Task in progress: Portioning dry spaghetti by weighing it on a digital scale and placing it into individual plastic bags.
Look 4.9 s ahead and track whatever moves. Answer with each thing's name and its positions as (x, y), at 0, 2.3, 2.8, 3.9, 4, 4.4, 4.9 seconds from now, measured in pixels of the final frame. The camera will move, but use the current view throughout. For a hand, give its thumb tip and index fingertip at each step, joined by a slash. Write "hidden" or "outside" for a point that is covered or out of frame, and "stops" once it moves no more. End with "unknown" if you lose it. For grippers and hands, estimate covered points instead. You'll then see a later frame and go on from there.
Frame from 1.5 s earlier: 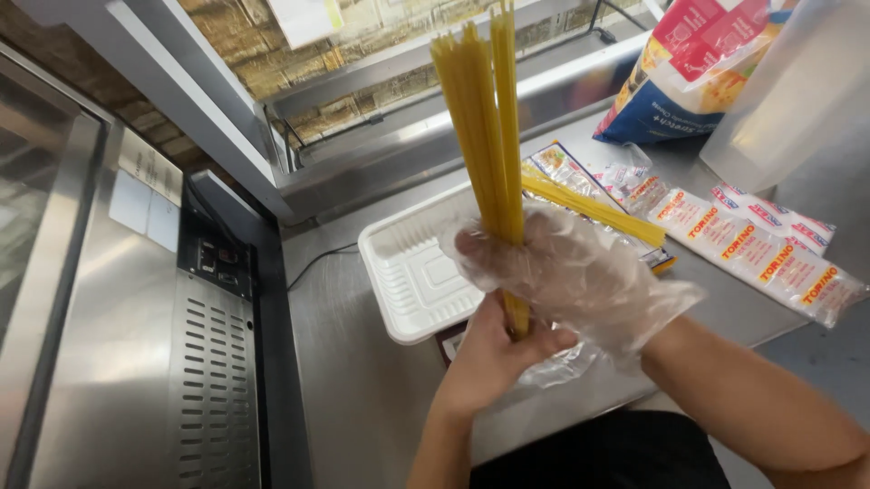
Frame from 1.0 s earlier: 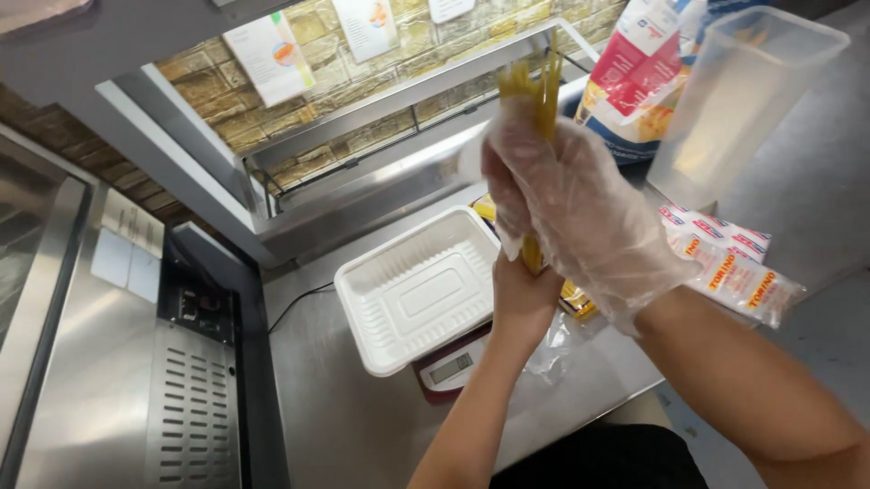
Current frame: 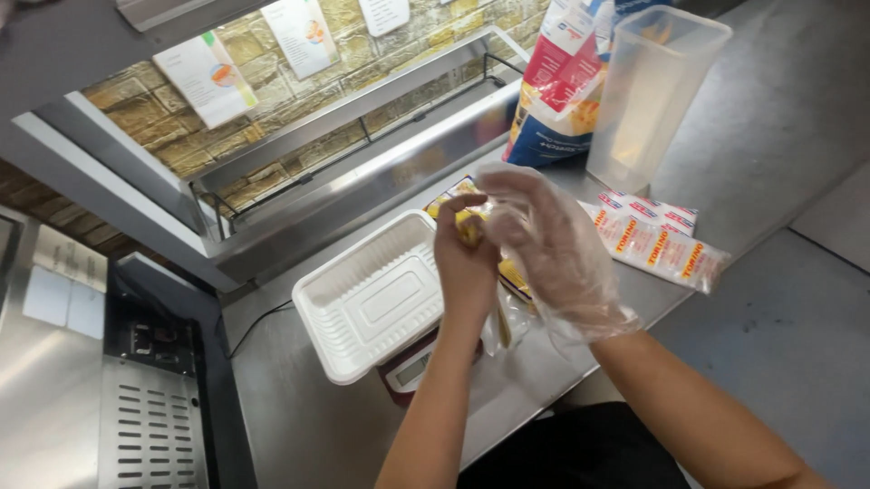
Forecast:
bundle of dry spaghetti: (478, 242) (709, 179) stops
clear plastic portion bag: (503, 315) (714, 185) stops
Torino pack of plastic bags: (652, 246) (621, 238) (623, 238) (630, 240) (633, 244) (631, 241) (621, 236)
left hand: (504, 214)/(482, 198) (537, 311)/(539, 313) (557, 193)/(551, 192) (584, 227)/(572, 222) (580, 228)/(570, 225) (588, 236)/(582, 229) (573, 228)/(577, 234)
right hand: (482, 219)/(479, 180) (577, 240)/(604, 211) (586, 236)/(616, 218) (580, 230)/(609, 220) (580, 235)/(607, 222) (582, 225)/(595, 224) (601, 232)/(614, 211)

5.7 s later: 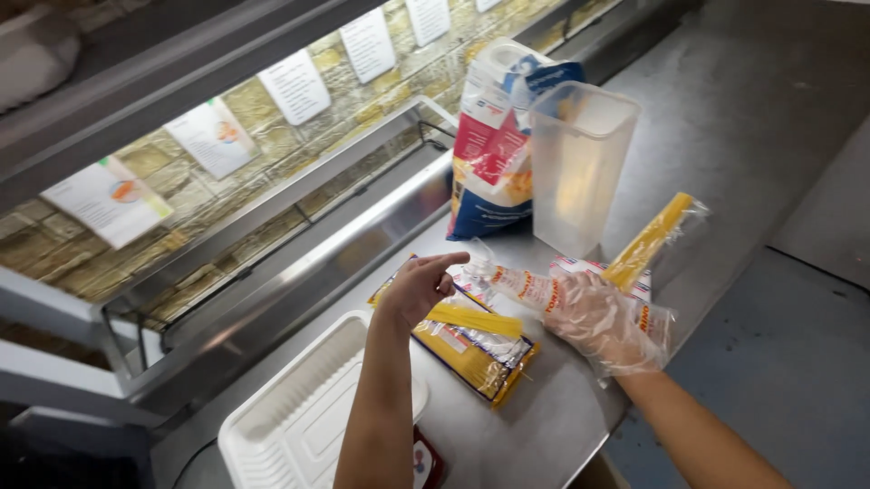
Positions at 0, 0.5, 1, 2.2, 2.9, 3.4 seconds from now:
clear plastic portion bag: (476, 265) (421, 253) (473, 432) outside outside outside
bundle of dry spaghetti: (459, 315) (459, 315) (459, 315) (459, 315) (459, 315) (439, 319)
left hand: (452, 260)/(466, 257) (338, 240)/(354, 222) outside outside outside outside
right hand: (530, 314)/(555, 280) (552, 307)/(576, 280) (441, 319)/(404, 348) outside (435, 370)/(439, 361) (450, 330)/(452, 327)

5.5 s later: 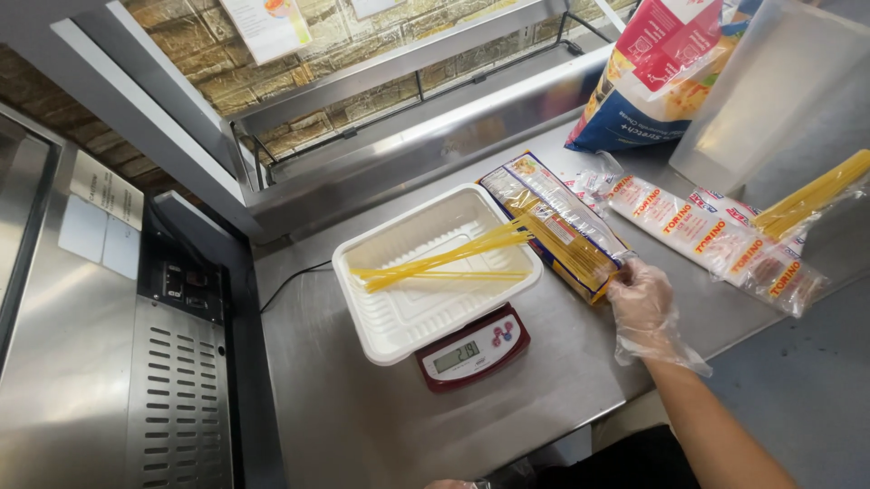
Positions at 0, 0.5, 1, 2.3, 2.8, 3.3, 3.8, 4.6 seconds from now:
clear plastic portion bag: hidden hidden (540, 483) (610, 389) (619, 392) (629, 374) (640, 435) (464, 464)
handful of dry spaghetti: hidden (630, 290) (632, 306) (633, 310) (641, 317) (648, 326) (659, 376) (692, 385)
right hand: (589, 268)/(603, 274) (627, 300)/(636, 291) (618, 298)/(623, 300) (636, 324)/(641, 332) (655, 346)/(663, 352) (669, 349)/(660, 363) (738, 353)/(699, 368) (732, 281)/(743, 314)

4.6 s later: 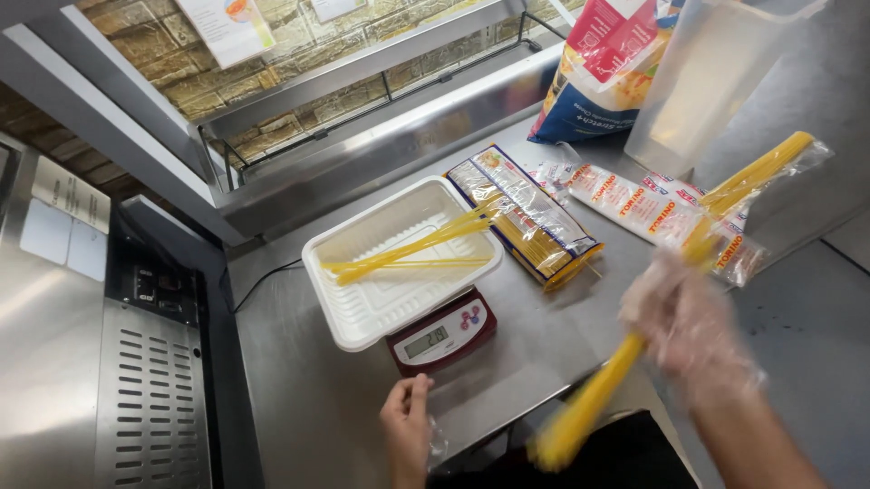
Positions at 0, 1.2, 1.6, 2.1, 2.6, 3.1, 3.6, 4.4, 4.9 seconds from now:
clear plastic portion bag: (435, 441) (450, 428) (449, 429) (452, 427) (451, 429) (452, 426) (452, 424) (453, 485) (452, 486)
bundle of dry spaghetti: (412, 246) (412, 246) (412, 246) (412, 246) (410, 257) stops
handful of dry spaghetti: (632, 346) (414, 245) hidden hidden hidden hidden hidden hidden hidden
few spaghetti strands: hidden hidden hidden hidden hidden hidden (472, 209) (427, 248) (427, 248)
left hand: (424, 380)/(437, 388) (435, 397)/(441, 411) (434, 398)/(439, 409) (430, 400)/(436, 410) (434, 399)/(439, 410) (432, 402)/(437, 412) (431, 405)/(436, 416) (429, 447)/(436, 451) (427, 452)/(435, 454)
right hand: (661, 250)/(671, 278) (407, 251)/(414, 254) (414, 264)/(430, 242) (420, 282)/(448, 264) (419, 249)/(416, 258) (419, 247)/(428, 254) (532, 171)/(524, 170) (461, 203)/(465, 205) (428, 260)/(430, 259)

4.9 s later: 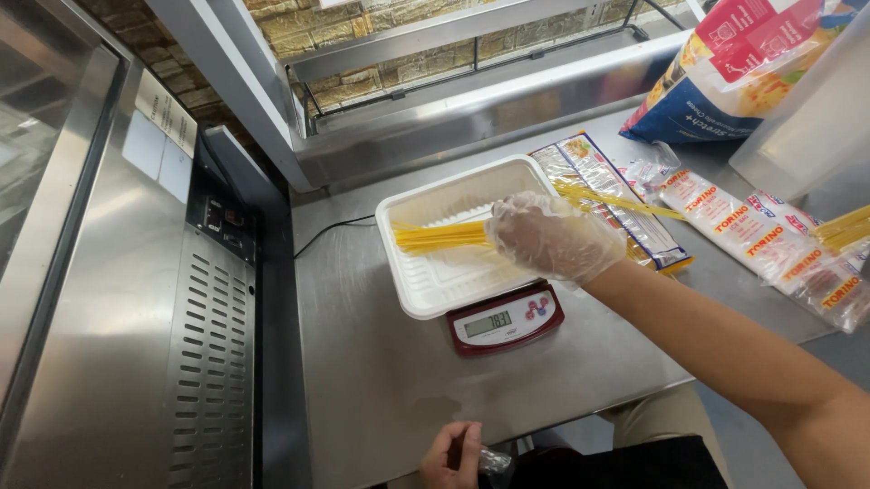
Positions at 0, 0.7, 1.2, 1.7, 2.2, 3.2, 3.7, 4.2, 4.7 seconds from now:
clear plastic portion bag: (495, 465) (498, 474) (500, 476) (502, 477) (515, 463) (545, 453) (520, 444) (508, 428) (495, 410)
bundle of dry spaghetti: (478, 234) (478, 234) (478, 234) (478, 234) (478, 234) (478, 234) (478, 234) (493, 233) (511, 145)
few spaghetti strands: (618, 202) (607, 198) (610, 198) (639, 200) stops
left hand: (474, 427)/(480, 430) (475, 441)/(484, 447) (477, 444)/(485, 449) (481, 444)/(488, 450) (500, 468)/(497, 454) (571, 477)/(533, 487) (501, 451)/(512, 433) unknown
right hand: (514, 235)/(513, 234) (643, 209)/(631, 203) (637, 197)/(633, 196) (560, 204)/(551, 195) (504, 217)/(499, 207) (548, 452)/(560, 453) (512, 342)/(518, 332) (472, 249)/(479, 248) (485, 139)/(494, 163)

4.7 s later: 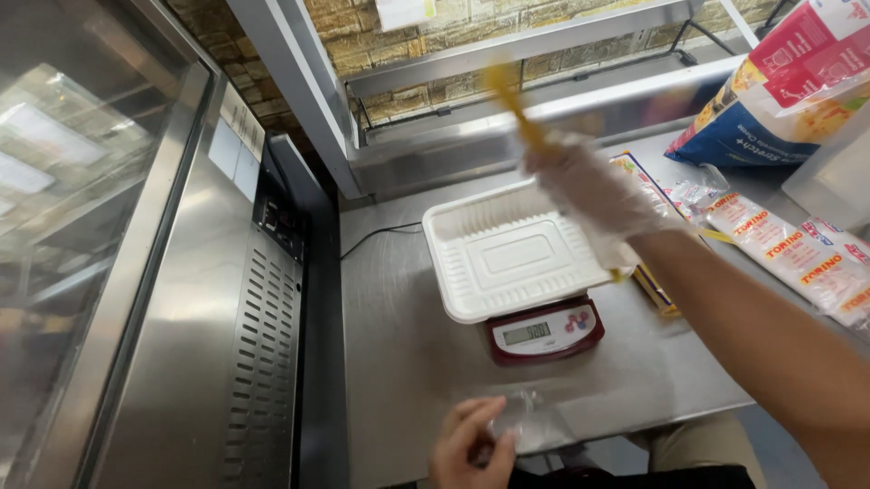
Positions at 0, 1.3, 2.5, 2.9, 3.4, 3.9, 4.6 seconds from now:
clear plastic portion bag: (527, 422) (592, 413) (513, 361) (604, 344) (747, 347) outside outside
bundle of dry spaghetti: (555, 166) (583, 281) (520, 352) (639, 398) (812, 320) outside outside
Torino pack of plastic bags: (788, 249) (788, 249) (788, 249) (788, 249) (788, 249) (788, 249) (796, 266)
left hand: (508, 429)/(504, 403) (578, 365)/(551, 321) (540, 368)/(517, 343) (588, 343)/(576, 366) (663, 368)/(679, 366) (611, 402)/(617, 404) (714, 219)/(712, 214)
right hand: (531, 159)/(537, 183) (565, 291)/(579, 305) (593, 366)/(632, 285) (723, 418)/(682, 310) outside outside (789, 278)/(842, 260)

